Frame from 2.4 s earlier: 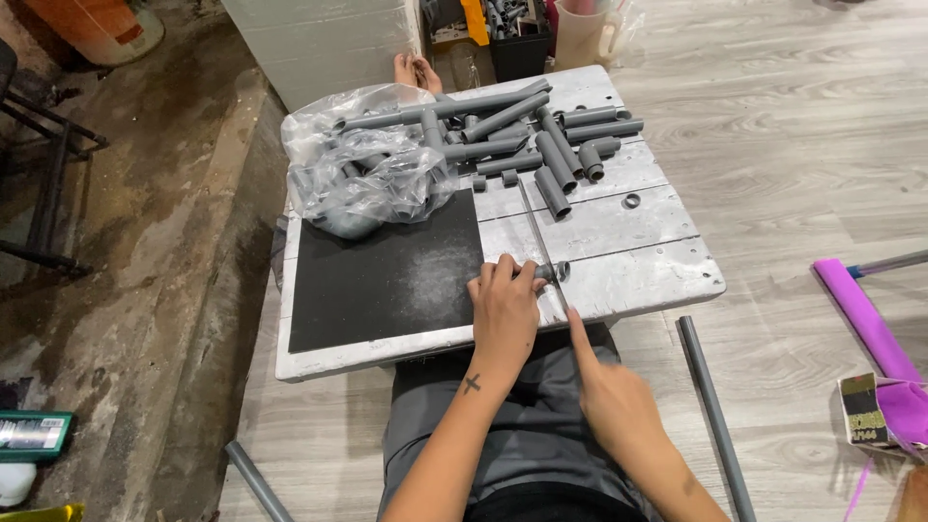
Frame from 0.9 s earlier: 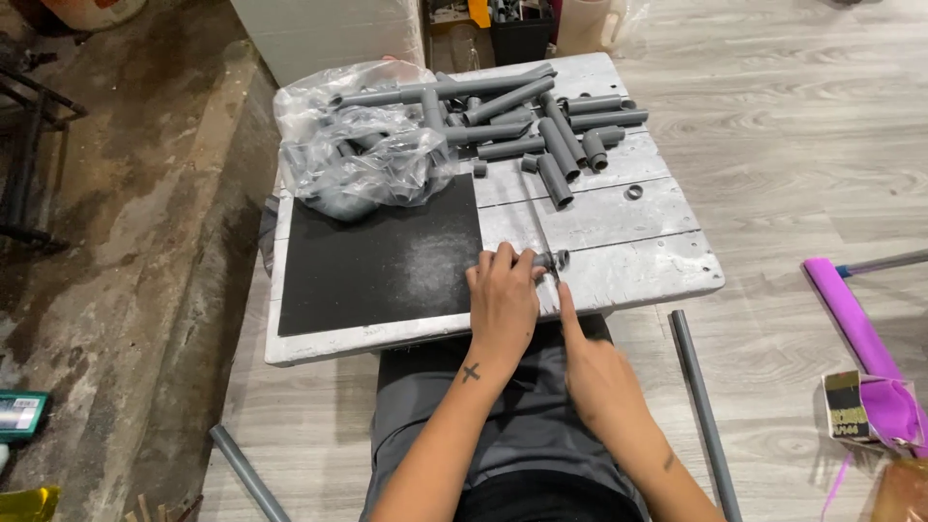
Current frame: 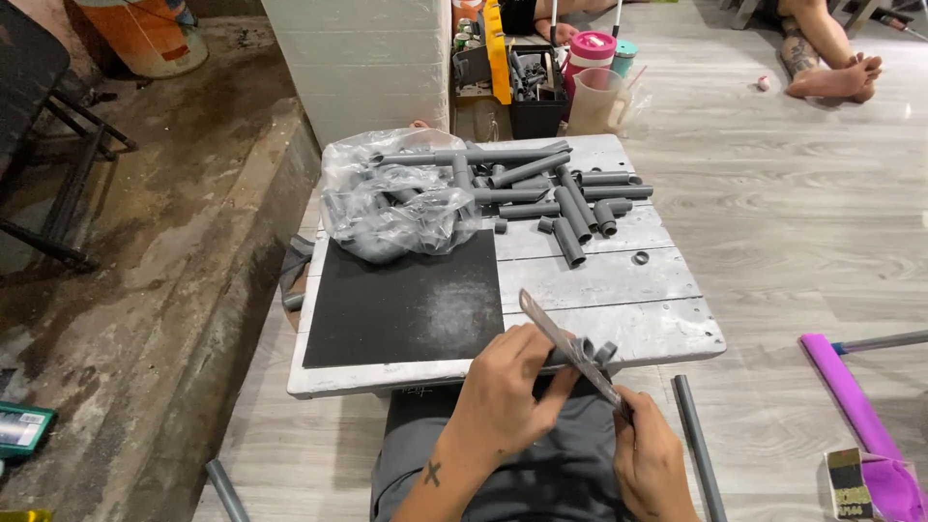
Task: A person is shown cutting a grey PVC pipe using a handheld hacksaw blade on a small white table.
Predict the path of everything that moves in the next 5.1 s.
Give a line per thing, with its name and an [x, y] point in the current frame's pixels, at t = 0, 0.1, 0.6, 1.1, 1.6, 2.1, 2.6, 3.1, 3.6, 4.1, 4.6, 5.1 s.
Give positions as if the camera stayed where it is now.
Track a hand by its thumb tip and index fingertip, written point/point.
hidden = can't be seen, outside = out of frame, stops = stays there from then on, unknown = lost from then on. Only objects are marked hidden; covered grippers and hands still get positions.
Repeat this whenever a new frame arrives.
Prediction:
hacksaw blade: [566, 345] [573, 354] [604, 388] [634, 421] [588, 351] [559, 323] [556, 315] [555, 313] [558, 319] [558, 329] [562, 337] [558, 328]
short grey PVC pipe: [558, 357] [563, 362] [585, 396] [584, 399] [558, 363] [543, 327] [541, 320] stops
grey PVC ring offcut: [605, 352] [610, 362] [636, 402] [636, 402] [598, 351] [569, 318] [565, 312] stops
left hand: [575, 368]/[570, 348] [577, 376]/[576, 352] [584, 408]/[586, 366] [585, 413]/[580, 384] [570, 381]/[562, 357] [543, 340]/[536, 329] [539, 327]/[537, 317] [535, 325]/[535, 319] stops

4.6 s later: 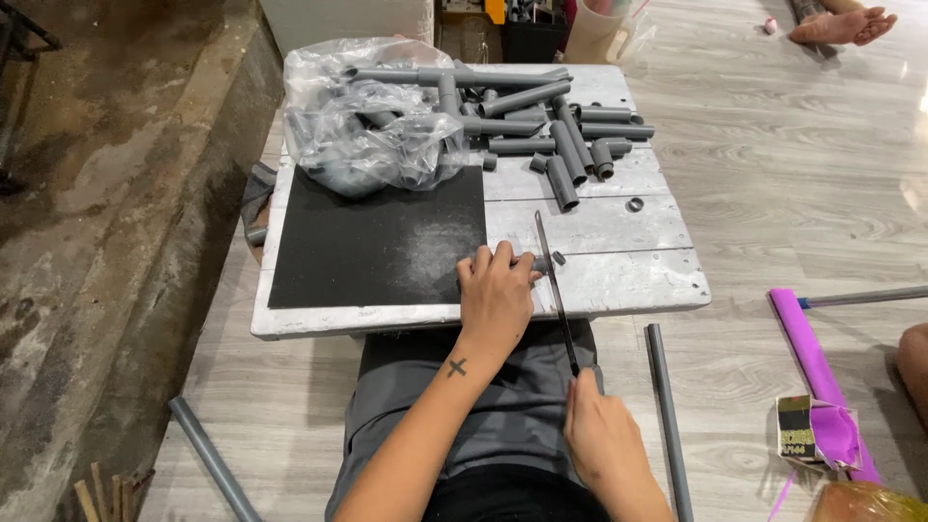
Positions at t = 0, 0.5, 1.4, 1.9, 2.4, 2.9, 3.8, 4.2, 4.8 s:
hacksaw blade: [555, 290] [552, 281] [547, 265] [550, 276] [552, 278] [552, 278] [552, 284] [545, 262] [558, 301]
right hand: [569, 387]/[582, 404] [564, 376]/[576, 395] [575, 363]/[572, 374] [576, 379]/[579, 382] [576, 375]/[579, 383] [581, 375]/[585, 390] [590, 389]/[586, 396] [576, 376]/[578, 370] [585, 399]/[592, 410]

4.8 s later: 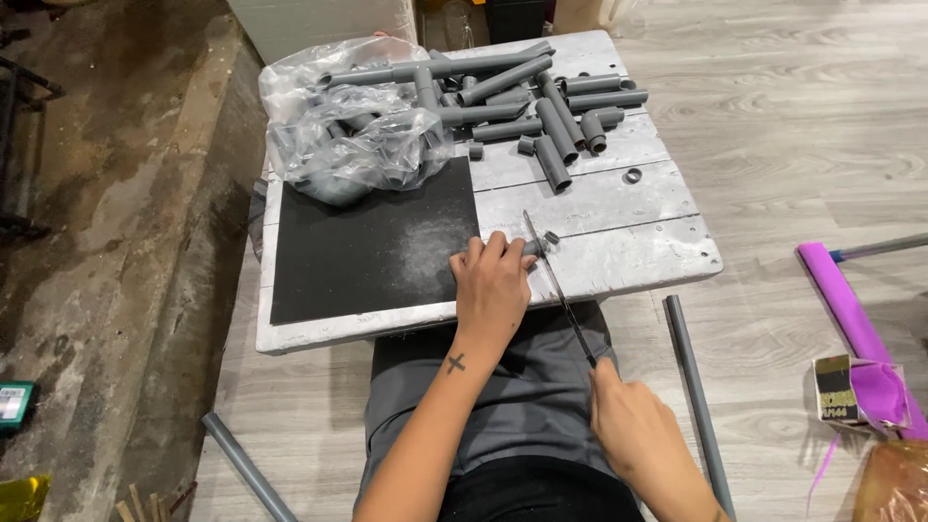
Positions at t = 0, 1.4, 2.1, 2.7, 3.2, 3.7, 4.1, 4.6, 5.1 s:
hacksaw blade: [558, 287] [536, 253] [544, 257] [527, 226] [533, 236] [542, 254] [536, 242] [551, 277] [575, 295]
short grey PVC pipe: [525, 249] [523, 251] [521, 246] [519, 242] [520, 240] [522, 242] [522, 242] [523, 243] [547, 266]
grey PVC ring offcut: [551, 238] [547, 239] [544, 233] [541, 230] [543, 228] [545, 230] [546, 231] [546, 231] [573, 254]
left hand: [532, 255]/[521, 250] [521, 265]/[520, 242] [516, 251]/[516, 247] [521, 247]/[514, 245] [521, 247]/[515, 242] [524, 249]/[515, 244] [525, 250]/[516, 246] [517, 247]/[515, 247] [540, 271]/[545, 256]
right hand: [595, 386]/[604, 396] [566, 334]/[580, 360] [577, 343]/[592, 359] [560, 313]/[571, 326] [563, 322]/[576, 335] [571, 339]/[579, 352] [561, 330]/[572, 344] [577, 370]/[592, 381] [598, 396]/[616, 410]

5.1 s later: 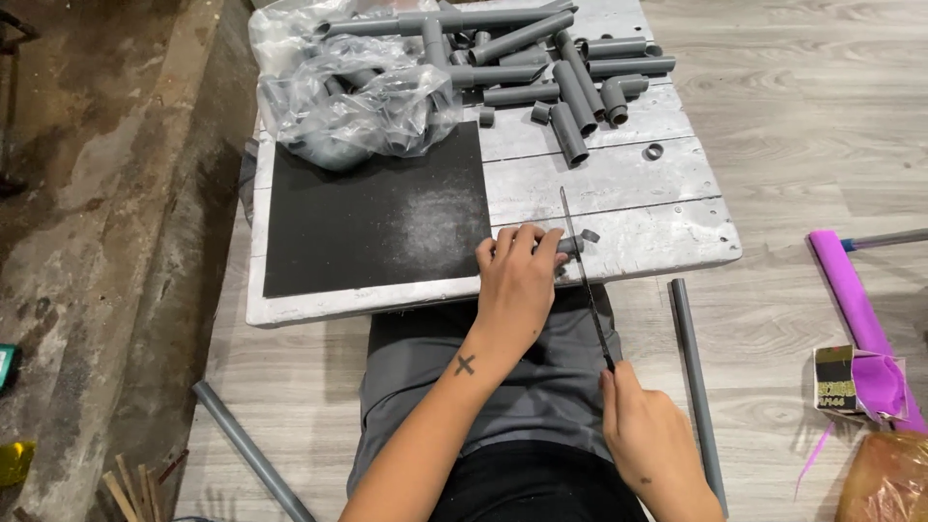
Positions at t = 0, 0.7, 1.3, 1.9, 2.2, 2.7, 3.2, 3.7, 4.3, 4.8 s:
hacksaw blade: [586, 278] [607, 277] [592, 229] [606, 255] [596, 232] [604, 252] [602, 233] [602, 228] [647, 266] [642, 271]
short grey PVC pipe: [560, 246] [585, 248] [579, 239] [581, 239] [580, 239] [581, 237] [588, 247] [587, 241] [633, 247] [625, 241]
grey PVC ring offcut: [589, 235] [614, 235] [607, 228] [609, 228] [607, 227] [608, 226] [617, 237] [617, 232] [664, 239] [653, 231]
left hand: [551, 252]/[558, 236] [569, 253]/[577, 240] [582, 247]/[570, 238] [583, 246]/[572, 237] [582, 245]/[570, 237] [583, 244]/[570, 236] [588, 252]/[577, 243] [597, 248]/[579, 241] [632, 250]/[622, 247] [622, 243]/[614, 239]
right hand: [604, 384]/[621, 398] [627, 376]/[645, 396] [614, 310]/[624, 332] [625, 347]/[637, 366] [613, 317]/[626, 340] [624, 345]/[638, 371] [611, 328]/[623, 342] [615, 323]/[622, 341] [649, 362]/[660, 380] [649, 368]/[657, 377]

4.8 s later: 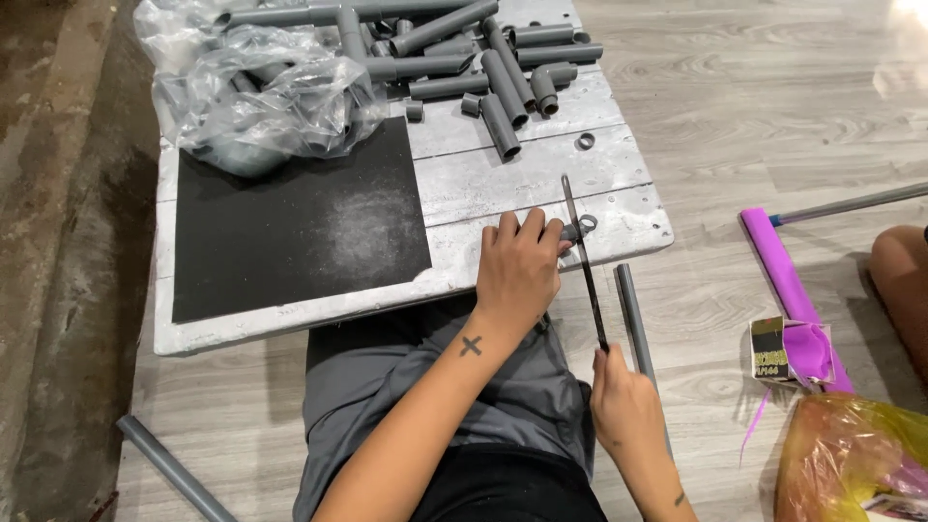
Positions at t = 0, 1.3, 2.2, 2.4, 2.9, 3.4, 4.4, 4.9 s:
hacksaw blade: [584, 262] [589, 253] [444, 118] [457, 107] [468, 163] [470, 176] [412, 144] [501, 3]
short grey PVC pipe: [561, 235] [559, 230] [442, 147] [456, 158] [433, 138] [421, 144] [365, 156] [406, 194]
grey PVC ring offcut: [587, 223] [592, 219] hidden hidden hidden hidden [391, 112] [432, 150]
left hand: [559, 237]/[550, 233] [562, 238]/[553, 230] [419, 151]/[420, 166] [435, 167]/[439, 178] [404, 148]/[406, 157] [384, 148]/[387, 153] [386, 166]/[374, 204] [438, 205]/[411, 241]
right hand: [595, 360]/[604, 367] [608, 354]/[610, 359] [484, 228]/[492, 243] [495, 224]/[504, 237] [489, 230]/[493, 241] [488, 233]/[492, 240] [506, 236]/[511, 234] [490, 155]/[492, 169]

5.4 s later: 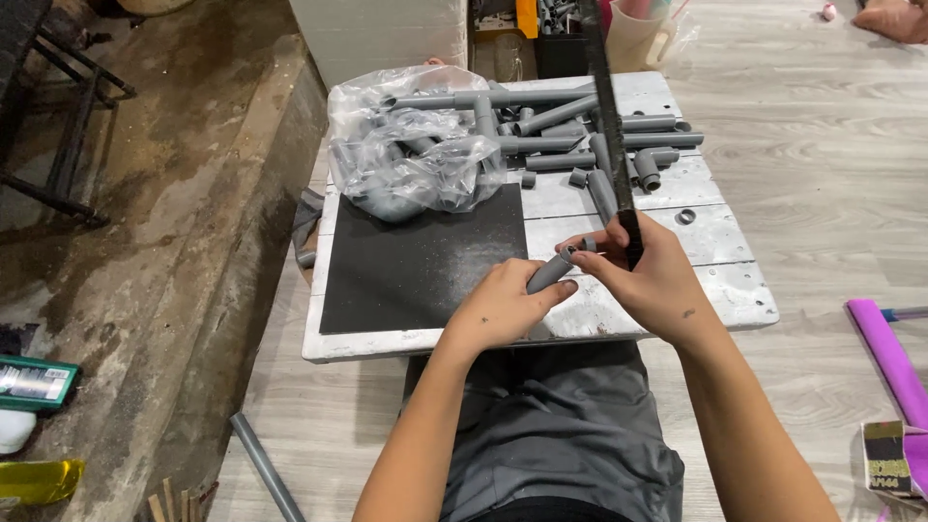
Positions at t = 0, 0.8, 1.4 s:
hacksaw blade: [612, 128] [640, 133] [608, 134]
short grey PVC pipe: [550, 273] [564, 265] [540, 237]
grey PVC ring offcut: [587, 245] [592, 249] [581, 269]
left hand: [565, 285]/[542, 308] [584, 280]/[562, 293] [543, 258]/[546, 236]
right hand: [572, 258]/[611, 253] [572, 244]/[597, 272] [605, 252]/[630, 249]

